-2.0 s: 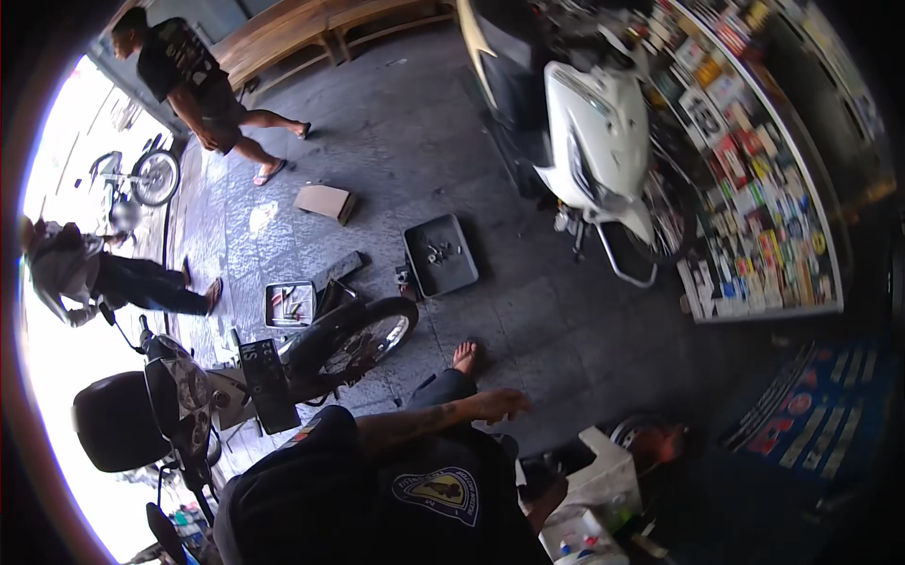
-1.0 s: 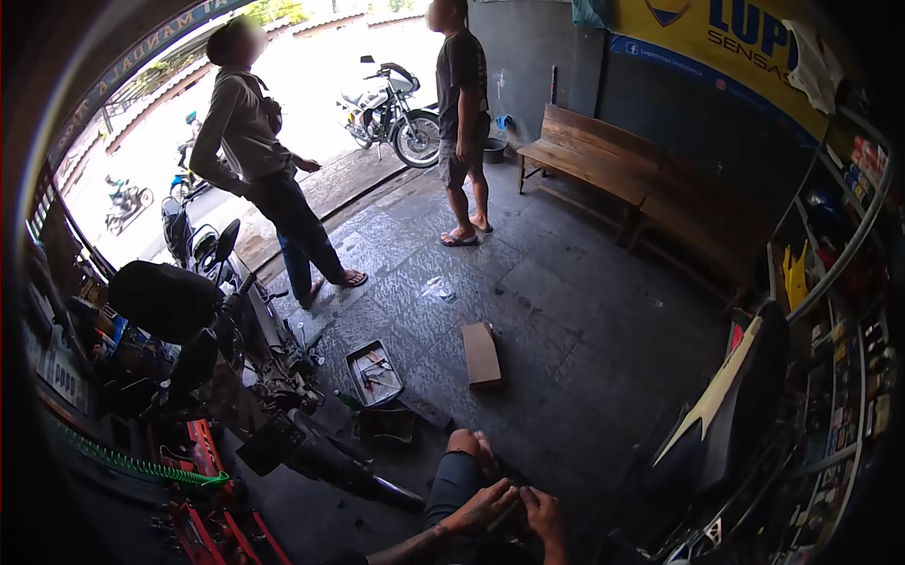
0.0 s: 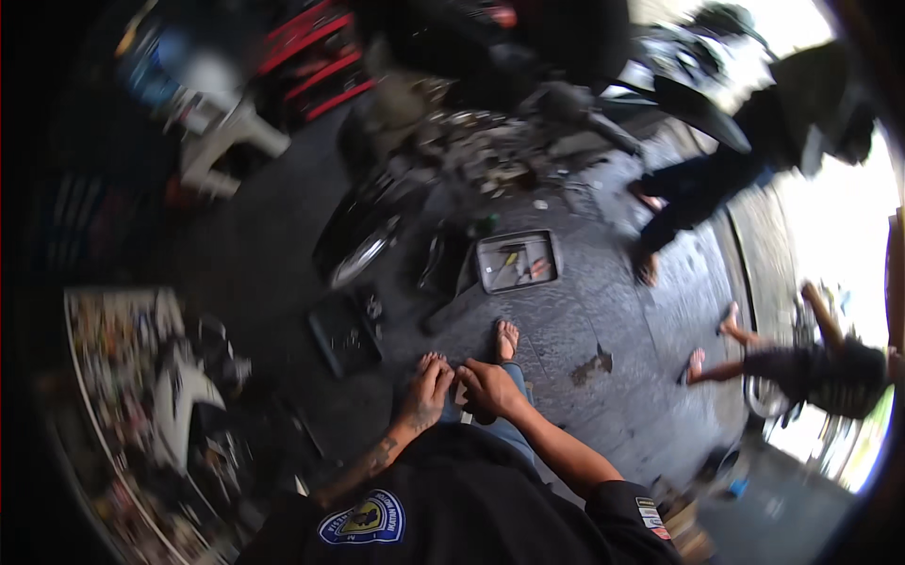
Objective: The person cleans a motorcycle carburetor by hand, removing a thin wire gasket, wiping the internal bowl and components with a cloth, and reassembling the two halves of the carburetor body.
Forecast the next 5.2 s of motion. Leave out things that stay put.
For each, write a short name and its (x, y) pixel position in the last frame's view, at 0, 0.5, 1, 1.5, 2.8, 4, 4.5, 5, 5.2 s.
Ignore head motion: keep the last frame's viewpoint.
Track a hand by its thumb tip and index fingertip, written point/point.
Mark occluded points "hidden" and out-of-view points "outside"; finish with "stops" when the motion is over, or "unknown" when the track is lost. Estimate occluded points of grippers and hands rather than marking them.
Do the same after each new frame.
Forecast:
thin wire gasket: hidden hidden hidden hidden hidden (414, 341) (392, 341) stops
small silver sealant tube: hidden (446, 406) (421, 365) (406, 329) (432, 324) (418, 321) (412, 328) (400, 337) (401, 338)
small white tube cap: hidden (467, 383) (452, 342) (447, 319) hidden hidden hidden hidden hidden
dirty reddish-brown cloth: (478, 405) (482, 400) (451, 354) (450, 331) (458, 348) stops
left hand: (448, 371)/(448, 371) (439, 410)/(447, 406) (414, 367)/(421, 364) (403, 334)/(405, 328) (432, 331)/(429, 327) (411, 344)/(410, 342) (389, 350)/(390, 348) stops
right hand: (460, 371)/(466, 375) (469, 392)/(468, 383) (452, 345)/(452, 338) (446, 324)/(449, 320) (436, 331)/(433, 319) (415, 326)/(415, 319) (410, 333)/(410, 325) (401, 341)/(403, 336) (402, 341)/(405, 337)

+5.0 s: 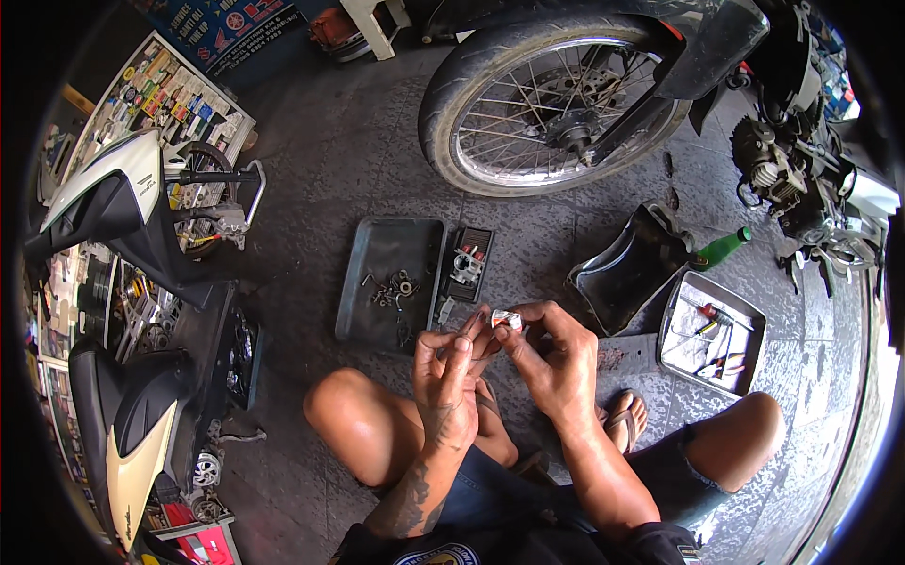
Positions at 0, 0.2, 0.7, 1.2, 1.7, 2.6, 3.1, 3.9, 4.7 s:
small silver sealant tube: (506, 321) (506, 324) (513, 326) (515, 326) (512, 334) (507, 351) (499, 365) (477, 370) (487, 339)
left hand: (459, 339)/(458, 336) (466, 342)/(460, 339) (470, 346)/(464, 342) (457, 341)/(459, 337) (452, 337)/(452, 334) (438, 334)/(445, 331) (436, 332)/(441, 327) (426, 332)/(464, 322) (443, 340)/(482, 316)
right hand: (502, 332)/(516, 323) (503, 335)/(517, 329) (508, 333)/(519, 331) (508, 335)/(518, 329) (508, 346)/(520, 334) (505, 360)/(514, 346) (499, 375)/(505, 360) (481, 383)/(484, 366) (490, 351)/(495, 334)

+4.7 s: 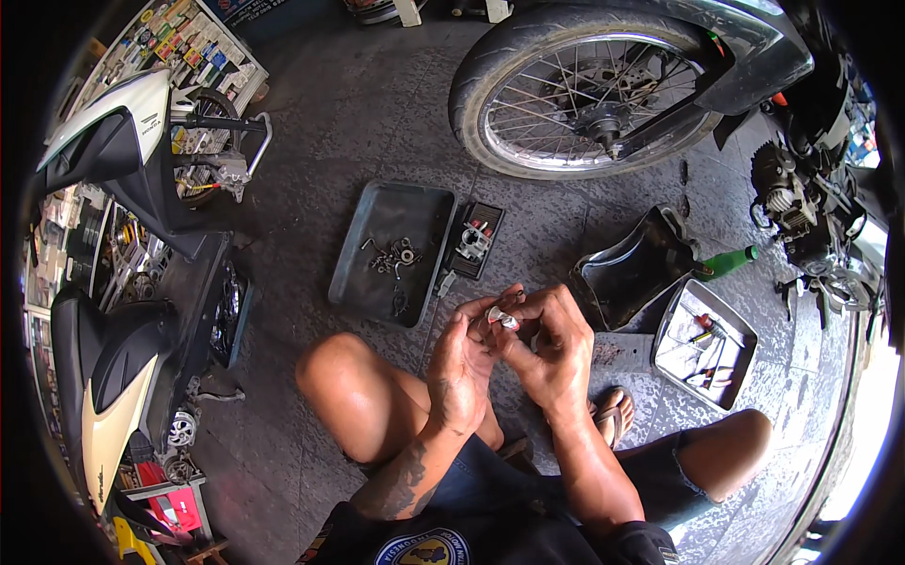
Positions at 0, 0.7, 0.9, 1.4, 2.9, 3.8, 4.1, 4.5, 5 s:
thin wire gasket: (491, 311) (501, 310) (503, 309) (502, 304) (468, 314) (498, 323) (509, 312) (508, 319) (498, 307)
small silver sealant tube: (502, 318) (523, 306) (527, 303) (546, 292) (574, 356) hidden hidden hidden hidden
left hand: (457, 314)/(498, 293) (487, 321)/(501, 297) (484, 320)/(503, 298) (471, 318)/(492, 295) (433, 306)/(455, 283) (475, 320)/(481, 277) (482, 320)/(488, 294) (486, 319)/(483, 309) (482, 313)/(480, 302)
right hand: (504, 330)/(512, 314) (524, 318)/(536, 311) (529, 314)/(540, 306) (540, 302)/(553, 297) (575, 357)/(588, 354) (518, 320)/(520, 292) (528, 319)/(532, 298) (531, 321)/(536, 289) (506, 325)/(507, 297)

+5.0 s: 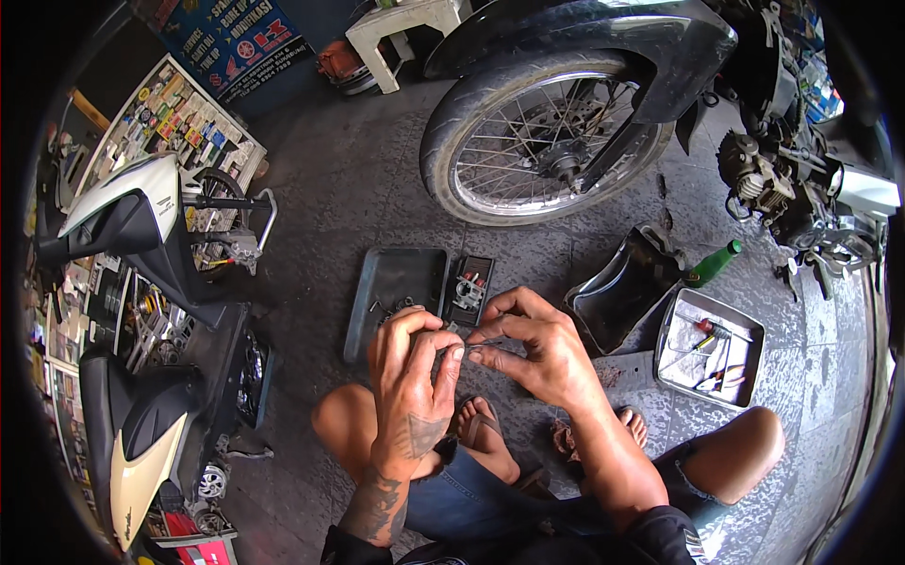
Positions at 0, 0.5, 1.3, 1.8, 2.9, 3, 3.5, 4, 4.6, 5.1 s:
left hand: (457, 351)/(453, 342) (432, 341)/(428, 340) (431, 336)/(429, 332) unknown
right hand: (479, 359)/(477, 336) (502, 351)/(504, 326) (479, 350)/(485, 317) (500, 339)/(505, 318) (476, 355)/(483, 328) (482, 352)/(489, 327) (493, 360)/(496, 344) (499, 362)/(500, 344) (473, 379)/(471, 347) (490, 363)/(493, 341)

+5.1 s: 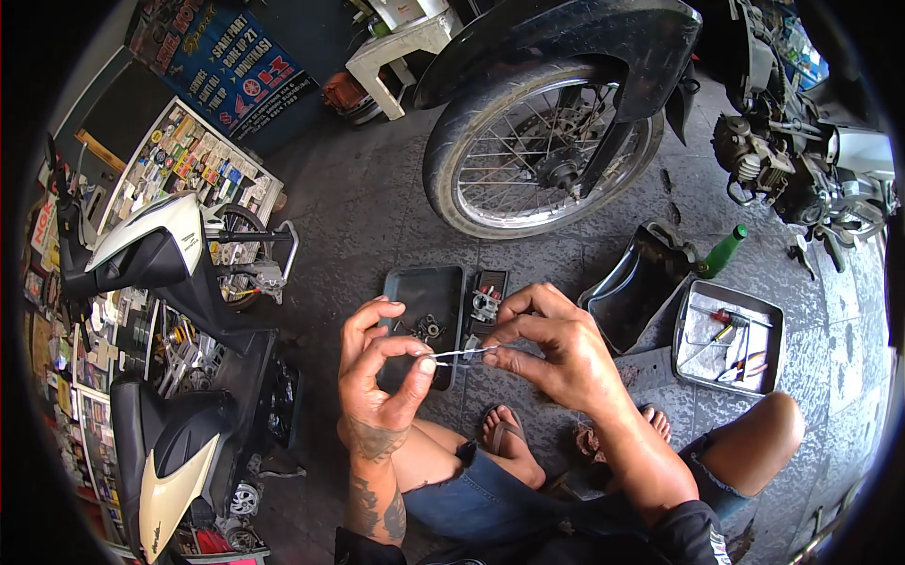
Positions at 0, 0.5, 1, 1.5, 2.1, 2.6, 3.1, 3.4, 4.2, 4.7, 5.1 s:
thin wire gasket: (460, 357) (443, 352) (469, 350) (472, 355) (451, 352) (436, 351) (428, 347) (436, 348) (424, 355) (423, 352) (430, 346)
left hand: (430, 366)/(421, 352) (414, 357)/(407, 345) (444, 361)/(437, 349) (451, 362)/(445, 348) (416, 349)/(408, 338) (394, 347)/(389, 336) (387, 348)/(383, 338) (408, 350)/(402, 340) (383, 361)/(378, 346) (383, 356)/(378, 341) (393, 353)/(388, 341)
right hand: (490, 364)/(491, 343) (504, 355)/(502, 321) (471, 387)/(472, 343) (457, 382)/(459, 355) (466, 388)/(470, 364) (475, 383)/(475, 363) (488, 366)/(486, 333) (453, 362)/(451, 324) (475, 372)/(476, 347) (497, 363)/(498, 331) (457, 384)/(459, 343)

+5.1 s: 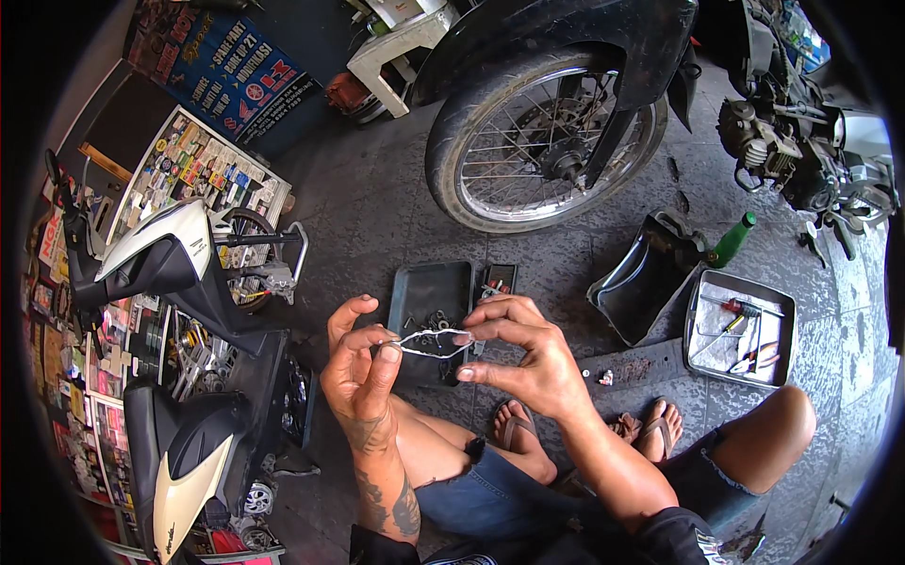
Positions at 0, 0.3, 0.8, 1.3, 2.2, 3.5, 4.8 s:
thin wire gasket: (434, 343) (444, 347) (432, 346) (451, 349) (463, 372) (433, 350) (427, 348)
left hand: (396, 350)/(391, 339) (405, 355)/(401, 340) (395, 355)/(390, 343) (426, 362)/(420, 348) (440, 378)/(428, 364) (393, 355)/(390, 344) (388, 348)/(387, 341)
right hand: (462, 381)/(463, 339) (450, 381)/(453, 349) (475, 369)/(479, 333) (439, 375)/(440, 345) (446, 388)/(440, 364) (483, 373)/(482, 353) (466, 364)/(467, 336)

